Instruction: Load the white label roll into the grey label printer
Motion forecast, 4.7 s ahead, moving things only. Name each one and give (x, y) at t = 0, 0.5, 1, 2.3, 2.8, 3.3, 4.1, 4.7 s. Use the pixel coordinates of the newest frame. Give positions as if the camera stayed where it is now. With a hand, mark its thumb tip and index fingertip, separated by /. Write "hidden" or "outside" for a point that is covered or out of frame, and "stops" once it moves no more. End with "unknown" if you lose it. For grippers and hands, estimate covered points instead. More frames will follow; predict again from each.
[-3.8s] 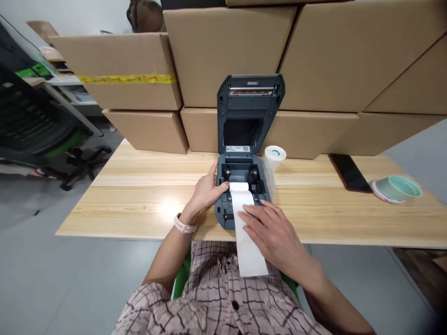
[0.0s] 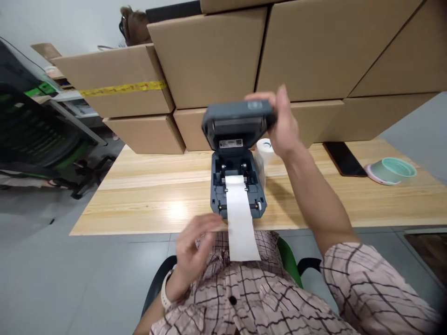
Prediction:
grey label printer with hinged lid: (236, 160) (236, 179) (237, 183) (237, 170) (234, 154) stops
small narrow white label roll: (235, 181) (235, 181) (235, 181) (235, 181) (235, 181) (233, 179) (284, 168) (284, 168)
large wide white label roll: (265, 151) (265, 151) (265, 151) (265, 151) (265, 151) (265, 151) (265, 151) (253, 156)
left hand: (213, 232)/(223, 220) (228, 195)/(208, 172) (206, 220)/(213, 230) (204, 187)/(205, 169) (227, 173)/(214, 151) (219, 177)/(214, 150) (218, 178)/(217, 153) (218, 177)/(217, 153)
right hand: (283, 88)/(241, 102) (253, 197)/(239, 185) (252, 197)/(240, 186) (267, 200)/(278, 167) (242, 145)/(236, 134) (233, 177)/(225, 176) (288, 171)/(281, 153) unknown

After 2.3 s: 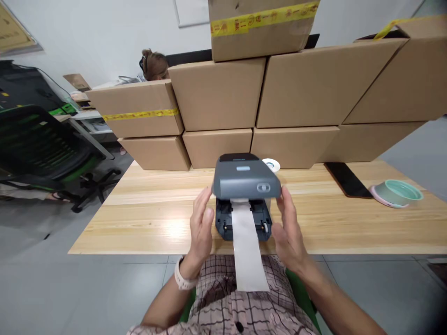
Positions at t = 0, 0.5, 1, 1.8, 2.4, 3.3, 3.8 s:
grey label printer with hinged lid: (243, 191) (239, 173) stops
small narrow white label roll: (240, 202) (240, 202) (238, 198) (288, 189) stops
large wide white label roll: (271, 167) (271, 167) (271, 167) (271, 167) (259, 173) (235, 185) (237, 187)
left hand: (210, 207)/(211, 189) (232, 193)/(219, 170) (224, 196)/(219, 169) (223, 197)/(222, 172) (223, 196)/(222, 172) stops
right hand: (273, 223)/(282, 189) (247, 166)/(241, 156) (238, 197)/(230, 195) (292, 191)/(284, 173) unknown

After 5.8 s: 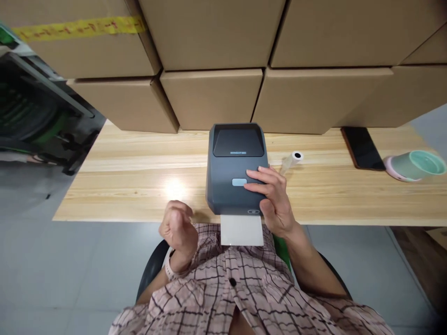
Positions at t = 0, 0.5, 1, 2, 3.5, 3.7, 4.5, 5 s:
grey label printer with hinged lid: (237, 169) (236, 171) (237, 172) (238, 169) (237, 135) stops
small narrow white label roll: (295, 159) (295, 159) (295, 159) (295, 159) (295, 159) (295, 159) (295, 159) (242, 162)
large wide white label roll: hidden hidden hidden hidden (235, 157) (298, 122) (276, 134) (276, 134)
left hand: (187, 209)/(200, 224) (239, 233)/(231, 252) (214, 209)/(202, 184) (208, 210)/(202, 180) (214, 167)/(210, 139) unknown
right hand: (263, 202)/(244, 188) (256, 204)/(239, 184) (248, 207)/(250, 183) (274, 217)/(274, 177) (242, 169)/(217, 127) (282, 149)/(280, 79) (302, 159)/(292, 139) (247, 167)/(237, 156)

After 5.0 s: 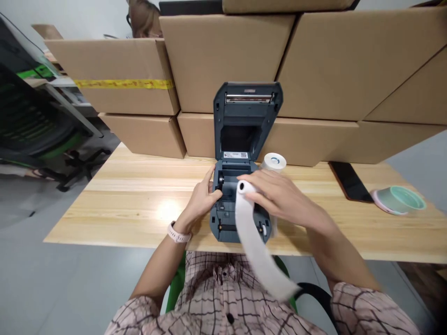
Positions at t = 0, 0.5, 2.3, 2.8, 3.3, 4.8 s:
grey label printer with hinged lid: (240, 165) (240, 165) (240, 165) (244, 189) (239, 195) (245, 181)
small narrow white label roll: (245, 190) (237, 196) stops
left hand: (219, 192)/(216, 165) (219, 193)/(217, 166) (245, 259)/(255, 235) (201, 235)/(200, 215) (229, 210)/(207, 180) (222, 183)/(213, 163)
right hand: (250, 195)/(240, 184) (238, 209)/(233, 205) (303, 126)/(301, 106) (295, 199)/(256, 181) (262, 222)/(247, 208) (260, 174)/(302, 121)

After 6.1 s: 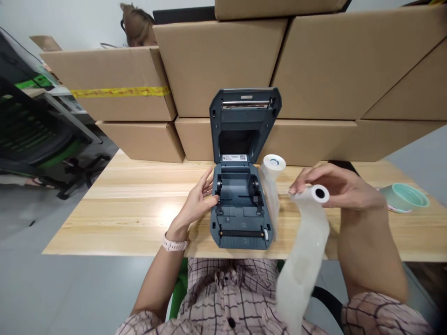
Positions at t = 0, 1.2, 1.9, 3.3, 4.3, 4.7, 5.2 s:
grey label printer with hinged lid: (239, 169) (239, 169) (239, 169) (239, 169) (241, 200) (241, 201) (241, 204)
small narrow white label roll: (313, 195) (290, 195) stops
large wide white label roll: (273, 167) (258, 171) (239, 190) (237, 189) hidden hidden hidden
left hand: (221, 197)/(214, 166) (221, 197)/(216, 167) (220, 199)/(217, 167) (238, 228)/(244, 204) (223, 216)/(204, 186) (227, 221)/(204, 189) (237, 274)/(234, 288)
right hand: (313, 202)/(300, 182) (249, 197)/(240, 173) (230, 206)/(228, 189) (252, 267)/(237, 238) (264, 235)/(252, 211) (265, 235)/(252, 216) (263, 234)/(248, 217)

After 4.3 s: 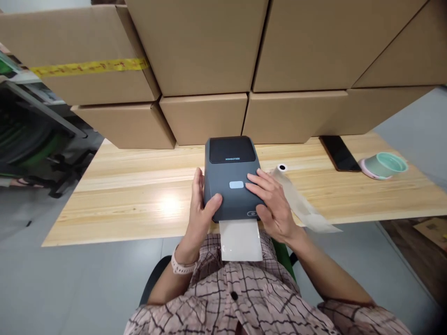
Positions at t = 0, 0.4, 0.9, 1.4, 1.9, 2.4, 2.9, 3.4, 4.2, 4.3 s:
grey label printer with hinged lid: (233, 178) (233, 179) (233, 180) (233, 180) (234, 182) (234, 164) (231, 148) stops
large wide white label roll: hidden hidden hidden hidden hidden (230, 169) (230, 169) (229, 169) (269, 146) (264, 148)
left hand: (216, 194)/(196, 168) (220, 198)/(196, 171) (233, 244)/(231, 256) (228, 238)/(226, 251) (212, 221)/(201, 195) (202, 160)/(198, 141) (218, 177)/(208, 147) (211, 178)/(206, 151) unknown
right hand: (256, 207)/(243, 186) (257, 207)/(244, 191) (255, 206)/(240, 192) (240, 207)/(235, 195) (260, 218)/(264, 187) (257, 150)/(277, 98) (240, 86)/(257, 37) (225, 178)/(206, 148) (269, 149)/(258, 118) (264, 152)/(252, 125)

